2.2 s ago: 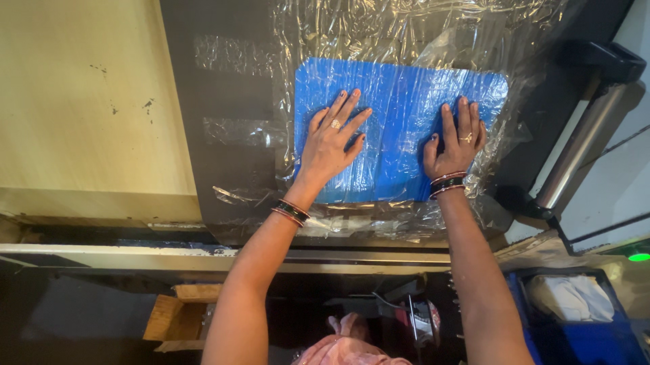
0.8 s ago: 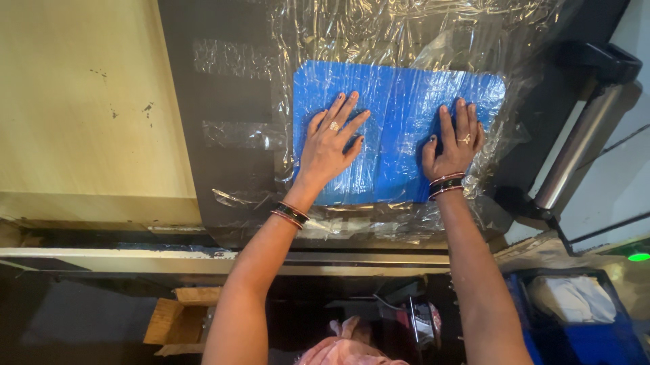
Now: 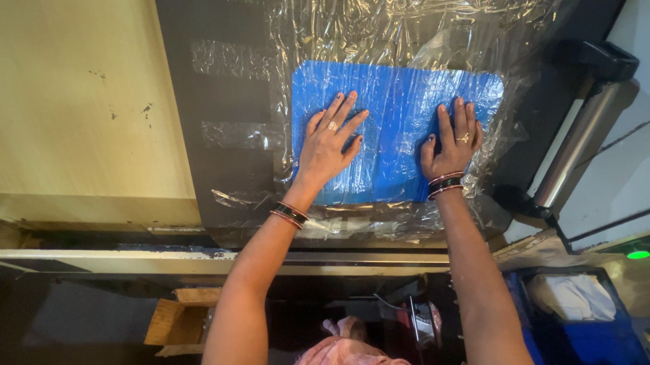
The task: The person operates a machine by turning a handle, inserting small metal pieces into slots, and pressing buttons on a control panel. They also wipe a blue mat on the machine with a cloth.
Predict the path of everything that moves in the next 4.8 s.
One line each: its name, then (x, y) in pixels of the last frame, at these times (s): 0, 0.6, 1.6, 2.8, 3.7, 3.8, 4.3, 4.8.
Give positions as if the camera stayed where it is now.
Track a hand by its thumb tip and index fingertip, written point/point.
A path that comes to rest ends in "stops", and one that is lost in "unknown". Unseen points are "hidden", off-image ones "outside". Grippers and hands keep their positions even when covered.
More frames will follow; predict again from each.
sliding machine door with blue window: (393, 132) (393, 132) (393, 132) (393, 132) (393, 132) (393, 132) (360, 134) (312, 132)
right hand: (433, 138)/(443, 106) (433, 137)/(442, 105) (433, 138)/(443, 107) (434, 140)/(443, 109) (408, 139)/(417, 107) (408, 142)/(416, 108) (526, 213)/(550, 182) (521, 279)/(536, 251)

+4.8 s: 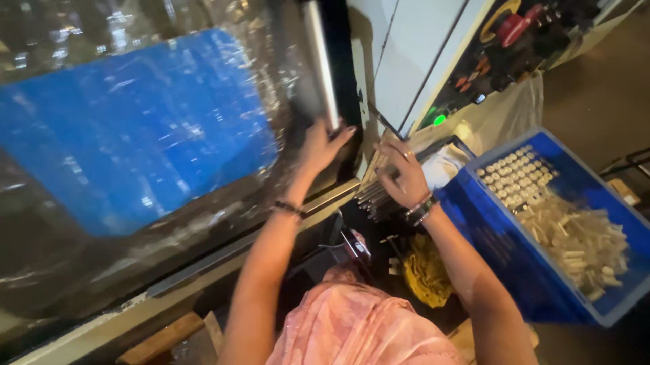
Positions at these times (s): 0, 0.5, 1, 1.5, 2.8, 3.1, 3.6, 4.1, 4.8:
sliding machine door with blue window: (142, 130) outside outside outside stops
steel shaft: hidden hidden (177, 124) (177, 124) (371, 233) (376, 233) (383, 233) stops
steel shaft with clamp: hidden hidden hidden hidden hidden (393, 231) (326, 205) (181, 147) (171, 137)
small metal clamp: hidden hidden (145, 135) (145, 135) (384, 227) (389, 227) (398, 228) stops
left hand: (352, 133)/(337, 134) (177, 170)/(167, 176) (43, 175)/outside (188, 137)/(180, 141) (376, 237)/(378, 235) (390, 237)/(402, 232) (337, 213)/(338, 209) (202, 128)/(190, 131) (187, 114)/(175, 118)
right hand: (381, 172)/(380, 146) (412, 163)/(410, 154) (440, 131)/(433, 133) (459, 138)/(456, 139) (400, 240)/(400, 222) (405, 223)/(420, 204) (406, 170)/(409, 163) (477, 139)/(471, 144) (466, 130)/(452, 125)

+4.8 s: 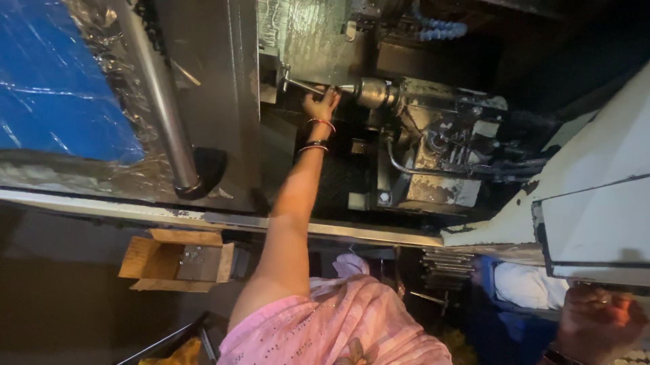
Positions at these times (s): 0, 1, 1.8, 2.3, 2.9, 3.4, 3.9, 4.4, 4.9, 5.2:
sliding machine door with blue window: (51, 96) (51, 96) (51, 96) (107, 115) (241, 101) (326, 130) stops
steel shaft: (427, 297) (427, 297) (427, 297) (427, 297) (427, 297) (428, 302) (450, 312) (445, 346) (448, 339) (456, 334)
left hand: (335, 74)/(322, 70) (329, 62)/(331, 59) (208, 155)/(204, 129) (174, 102)/(137, 93) (403, 181)/(399, 140) (469, 238)/(467, 216) (440, 311)/(436, 304) (435, 321)/(442, 315) (431, 322)/(437, 317) (428, 320)/(434, 312)
right hand: (632, 303)/(618, 284) (641, 320)/(617, 305) (610, 292)/(605, 290) (617, 293)/(599, 281) (478, 275)/(478, 273) (444, 289)/(442, 284) (454, 307)/(457, 301) (446, 339)/(453, 337) (441, 325)/(447, 324) (447, 317)/(456, 312)

